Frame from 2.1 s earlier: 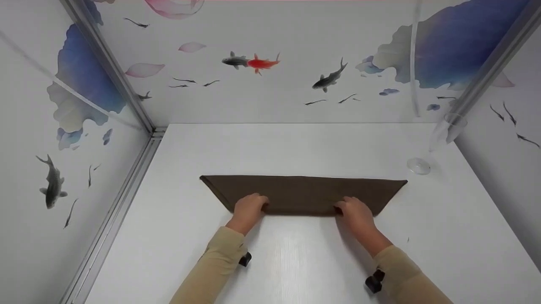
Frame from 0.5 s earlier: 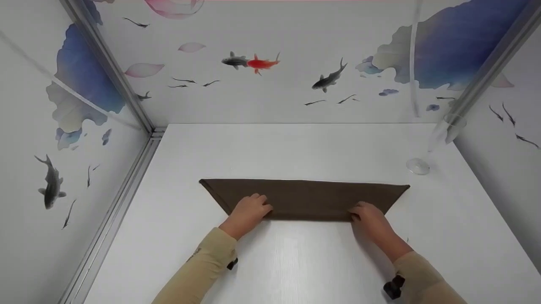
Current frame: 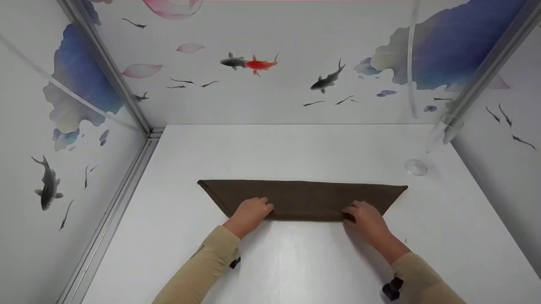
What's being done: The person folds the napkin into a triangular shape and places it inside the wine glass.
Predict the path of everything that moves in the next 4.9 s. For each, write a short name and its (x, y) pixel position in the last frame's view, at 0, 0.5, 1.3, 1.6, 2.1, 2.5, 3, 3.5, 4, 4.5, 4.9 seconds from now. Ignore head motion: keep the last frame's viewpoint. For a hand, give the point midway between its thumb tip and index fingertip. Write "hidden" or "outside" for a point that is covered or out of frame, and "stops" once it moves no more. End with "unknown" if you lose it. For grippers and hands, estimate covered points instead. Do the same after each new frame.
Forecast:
left hand: (271, 212) (269, 210) (267, 207) (267, 207) (266, 207) (266, 204) (264, 204) (264, 202) (264, 204) (269, 205) (271, 204)
right hand: (348, 217) (346, 214) (345, 211) (348, 211) (342, 212) (341, 210) (340, 207) (338, 207) stops

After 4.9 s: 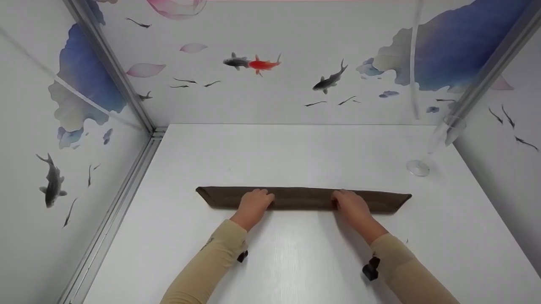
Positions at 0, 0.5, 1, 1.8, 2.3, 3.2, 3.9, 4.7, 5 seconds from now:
left hand: (272, 204) (272, 200) (272, 196) (271, 193) (270, 193) (270, 191) (288, 194) (296, 196) (298, 196)
right hand: (339, 204) (333, 202) (333, 198) (330, 197) (328, 196) (307, 196) (298, 200) (301, 202) (307, 200)

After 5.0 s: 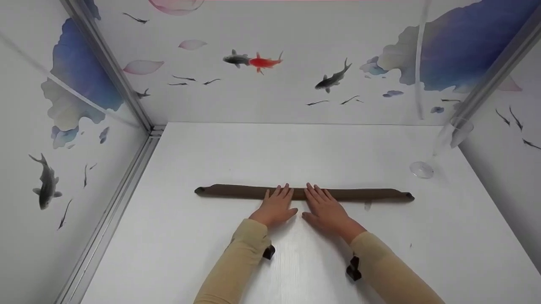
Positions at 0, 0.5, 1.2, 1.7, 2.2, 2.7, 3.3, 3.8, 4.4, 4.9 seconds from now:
right hand: (308, 202) (322, 203) (343, 204) (358, 206) (371, 205) (362, 203) (320, 201) (302, 205) (303, 205) unknown

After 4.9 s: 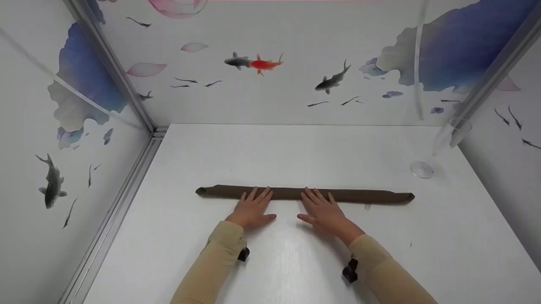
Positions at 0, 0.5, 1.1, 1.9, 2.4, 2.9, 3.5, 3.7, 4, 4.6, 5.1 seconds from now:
brown cloth napkin: (303, 194) (302, 194) (302, 194) (302, 194) (303, 194) (302, 194) (303, 194) (302, 194) (302, 194) (304, 185) (306, 168)
left hand: (279, 203) (257, 201) (238, 198) (280, 200) (302, 202) (303, 200) (301, 191) (301, 189) (301, 189) (304, 183) (305, 167)

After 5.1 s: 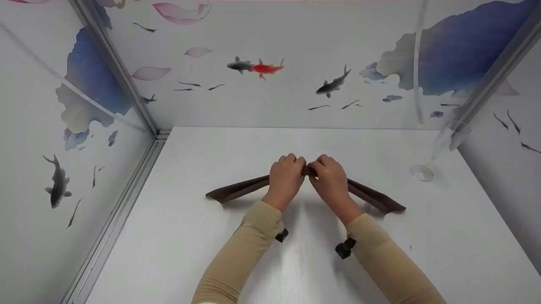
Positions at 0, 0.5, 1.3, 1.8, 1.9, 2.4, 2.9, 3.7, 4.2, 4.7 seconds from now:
brown cloth napkin: (307, 171) (311, 157) (318, 142) (314, 147) (314, 148) (315, 159) (318, 166) (319, 168) (315, 171) (312, 172)
left hand: (306, 169) (309, 154) (318, 141) (319, 144) (320, 145) (324, 148) (326, 148) (320, 146) (324, 153) (324, 146)
right hand: (313, 171) (315, 156) (329, 139) (331, 136) (331, 136) (333, 137) (339, 145) (321, 153) (321, 153) (317, 162)

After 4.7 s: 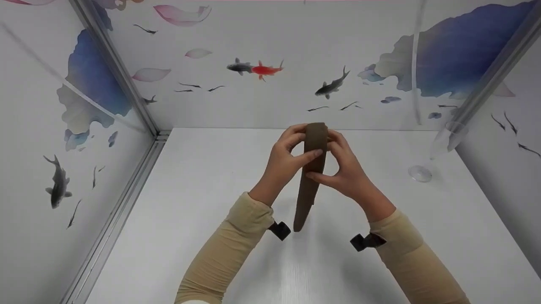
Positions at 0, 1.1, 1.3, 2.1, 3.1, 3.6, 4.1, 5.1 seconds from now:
brown cloth napkin: (311, 172) (310, 176) (311, 177) (307, 169) (298, 160) (296, 163) (302, 168) (311, 170)
left hand: (323, 146) (323, 146) (322, 147) (315, 136) (303, 126) (304, 135) (314, 147) (318, 181)
right hand: (316, 162) (311, 164) (312, 166) (306, 185) (302, 207) (315, 188) (312, 175) (323, 163)

